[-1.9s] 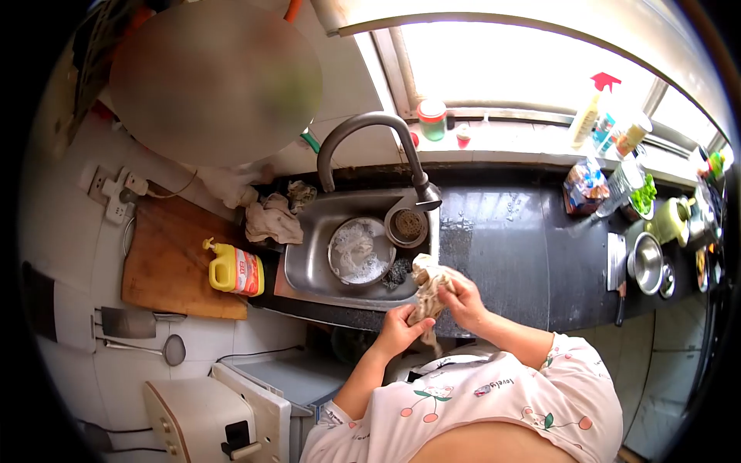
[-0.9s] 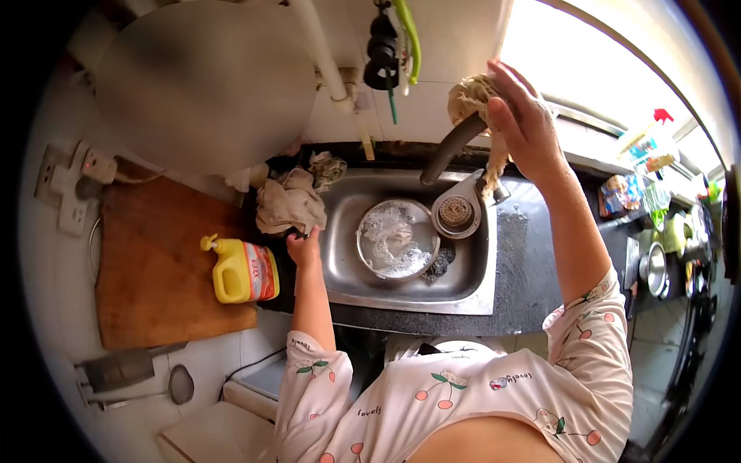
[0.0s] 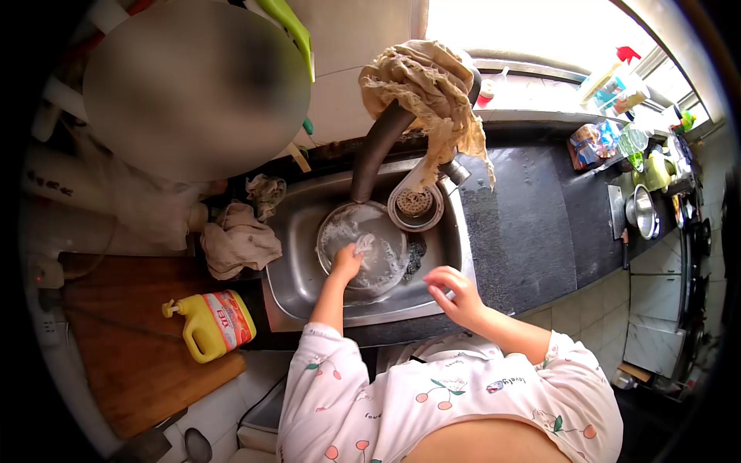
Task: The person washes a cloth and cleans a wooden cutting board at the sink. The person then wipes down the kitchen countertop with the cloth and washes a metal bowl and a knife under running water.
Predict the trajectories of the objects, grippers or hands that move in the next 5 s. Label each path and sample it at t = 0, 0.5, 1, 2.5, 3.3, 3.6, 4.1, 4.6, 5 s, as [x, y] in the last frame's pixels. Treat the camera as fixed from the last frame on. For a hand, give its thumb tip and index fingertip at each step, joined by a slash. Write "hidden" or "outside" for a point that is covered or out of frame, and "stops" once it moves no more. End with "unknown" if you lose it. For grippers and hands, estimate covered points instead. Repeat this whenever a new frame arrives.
small white dishcloth: [364, 245] [345, 250] [348, 274] [393, 270] [560, 204] [508, 169] [481, 228] [413, 302] [299, 319]
left hand: [361, 257]/[358, 246] [340, 249]/[343, 245] [340, 260]/[350, 242] [367, 261]/[380, 257] [425, 278]/[424, 274] [415, 299]/[414, 295] [420, 307]/[418, 302] [370, 350]/[367, 345] [331, 383]/[333, 375]
right hand: [431, 291]/[427, 277] [349, 248]/[341, 256] [336, 278]/[346, 285] [407, 262]/[399, 250] [544, 198]/[566, 186] [492, 164]/[501, 144] [472, 262]/[462, 237] [402, 326]/[389, 305] [285, 331]/[276, 307]

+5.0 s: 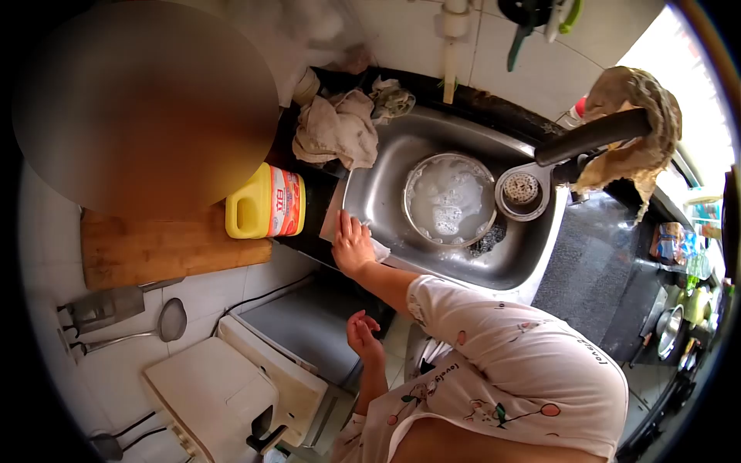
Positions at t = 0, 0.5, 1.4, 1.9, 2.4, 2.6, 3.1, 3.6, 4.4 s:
small white dishcloth: [360, 240] [435, 271] [584, 260] [646, 293] [599, 303] [593, 318] [578, 312] [554, 286] [440, 209]
left hand: [359, 320]/[363, 312] [367, 300]/[371, 294] [492, 284]/[493, 281] [537, 281]/[537, 278] [507, 287]/[508, 282] [486, 292]/[488, 288] [461, 289]/[465, 286] [463, 286]/[461, 275] [440, 200]/[436, 202]
right hand: [338, 245]/[342, 216] [416, 291]/[410, 264] [576, 280]/[582, 260] [641, 283]/[654, 282] [581, 329]/[592, 305] [569, 338]/[586, 312] [562, 337]/[574, 314] [567, 289]/[561, 276] [444, 215]/[452, 202]

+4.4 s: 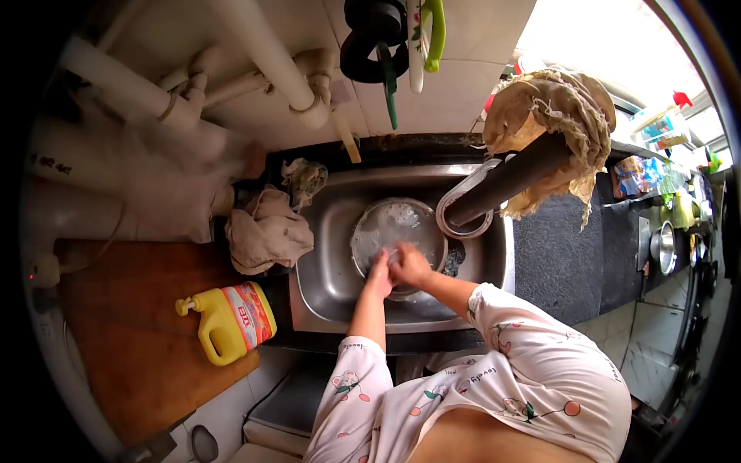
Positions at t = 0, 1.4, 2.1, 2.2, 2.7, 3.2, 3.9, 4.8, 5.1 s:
small white dishcloth: [391, 259] [456, 229] [457, 229] [456, 234] [467, 277] [471, 291] [467, 287] [514, 235] [512, 242]
wide steel basin: [398, 241] [398, 241] [398, 241] [398, 241] [391, 246] [377, 251] [358, 245] [410, 257] [399, 250]
left hand: [388, 252]/[387, 253] [440, 250]/[443, 217] [458, 235]/[457, 233] [464, 245]/[462, 241] [374, 273]/[371, 277] [350, 277]/[348, 274] [333, 284]/[320, 255] [373, 292]/[369, 292] [368, 285]/[366, 288]
right hand: [397, 265]/[400, 248] [445, 241]/[449, 242] [457, 227]/[460, 228] [459, 233]/[462, 233] [478, 281]/[478, 272] [480, 294]/[477, 284] [474, 290]/[474, 280] [522, 227]/[527, 226] [518, 235]/[524, 232]

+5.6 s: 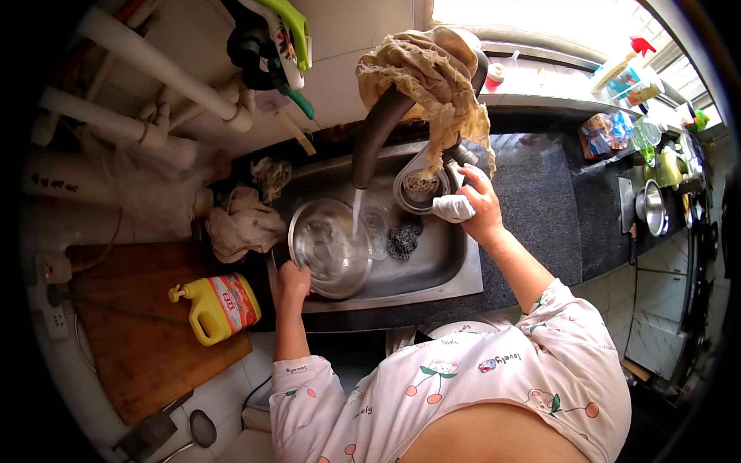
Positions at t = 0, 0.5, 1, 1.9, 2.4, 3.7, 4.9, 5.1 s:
small white dishcloth: [452, 208] [449, 210] [379, 247] [359, 229] [362, 240] [385, 251] stops
wide steel basin: [330, 248] [315, 228] [355, 236] [346, 229] stops
left hand: [306, 268]/[302, 268] [296, 260]/[284, 248] [335, 264]/[331, 263] [338, 224]/[352, 221] [343, 236]/[358, 235] [344, 258]/[353, 261] [375, 256]/[369, 247] [389, 256]/[382, 243]
right hand: [457, 202]/[461, 197] [455, 205]/[460, 197] [378, 269]/[386, 238] [362, 215]/[352, 220] [351, 249]/[350, 245] [430, 203]/[466, 175] [632, 216]/[631, 218] [648, 220]/[640, 221]

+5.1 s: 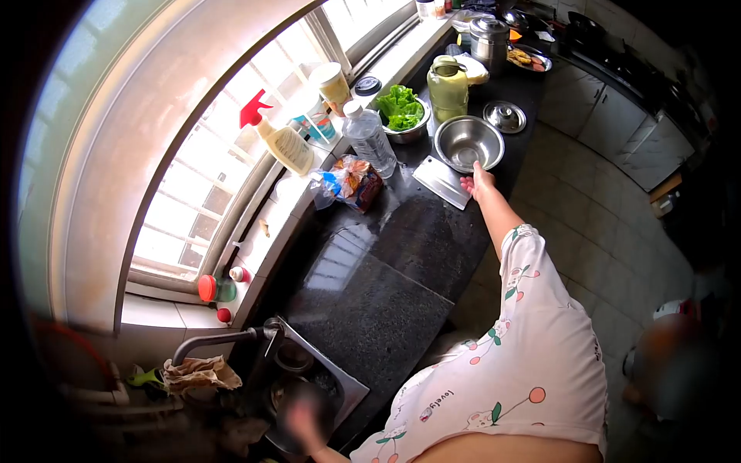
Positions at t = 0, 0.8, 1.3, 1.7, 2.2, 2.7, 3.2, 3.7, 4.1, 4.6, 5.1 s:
shiny steel bowl: [469, 144] [300, 394] [265, 416] [267, 410] [264, 404] [268, 408] [273, 412] [259, 401] [275, 408] [277, 413] [269, 414]
metal faucet lever: [271, 344] [271, 344] [267, 352] [259, 355] stops
left hand: [301, 407]/[295, 403] [315, 413]/[318, 403] [284, 433]/[284, 427] [279, 427]/[283, 421] [274, 418]/[278, 414] [263, 412]/[265, 406] [261, 399]/[273, 395] [266, 406]/[268, 410] [272, 417]/[280, 410] [277, 422]/[285, 415] [278, 427]/[267, 425]
right hand: [473, 162]/[472, 171] [315, 377]/[326, 373] [271, 353]/[278, 335] [268, 385]/[270, 377] [265, 418]/[271, 421] [278, 416]/[279, 416] [267, 411]/[273, 414] [268, 416]/[270, 414] [302, 419]/[299, 416] [307, 422]/[305, 419] [303, 415]/[288, 409]

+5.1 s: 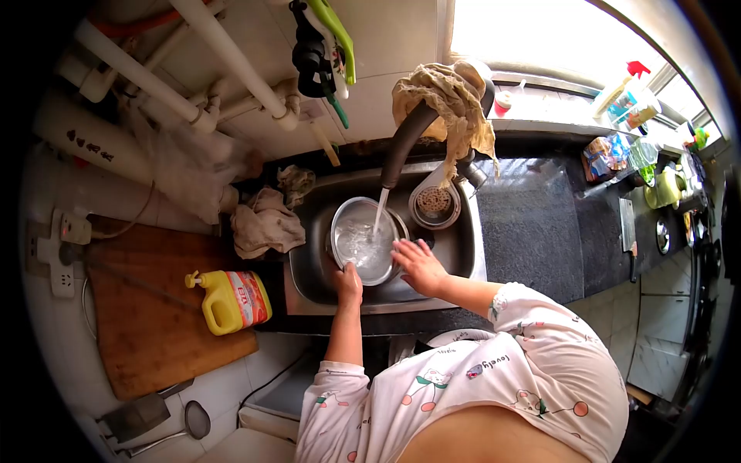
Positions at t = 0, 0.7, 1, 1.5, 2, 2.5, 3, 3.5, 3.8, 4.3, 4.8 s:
shiny steel bowl: [365, 241] [325, 247] [340, 266] [362, 278] [376, 283] [530, 328] [576, 339] [612, 277] [620, 252] hidden hidden
white cabinet door: hidden hidden hidden hidden hidden [627, 274] [623, 276] [620, 296] [620, 297] [617, 293] [627, 291]
left hand: [350, 262]/[332, 247] [330, 278]/[300, 263] [335, 293]/[308, 281] [345, 304]/[325, 297] [371, 306]/[357, 298] [527, 352]/[525, 338] [578, 347]/[572, 341] [612, 288]/[609, 283] [619, 259]/[619, 254] [600, 227]/[595, 223] [614, 313]/[611, 308]
right hand: [405, 274]/[396, 254] [448, 225]/[479, 199] [432, 226]/[471, 192] [486, 283]/[480, 259] [569, 315]/[574, 305] [598, 301]/[604, 292] [598, 303]/[602, 291] [613, 327]/[617, 322] [617, 323]/[618, 321] [605, 327]/[610, 326] [620, 324]/[626, 316]

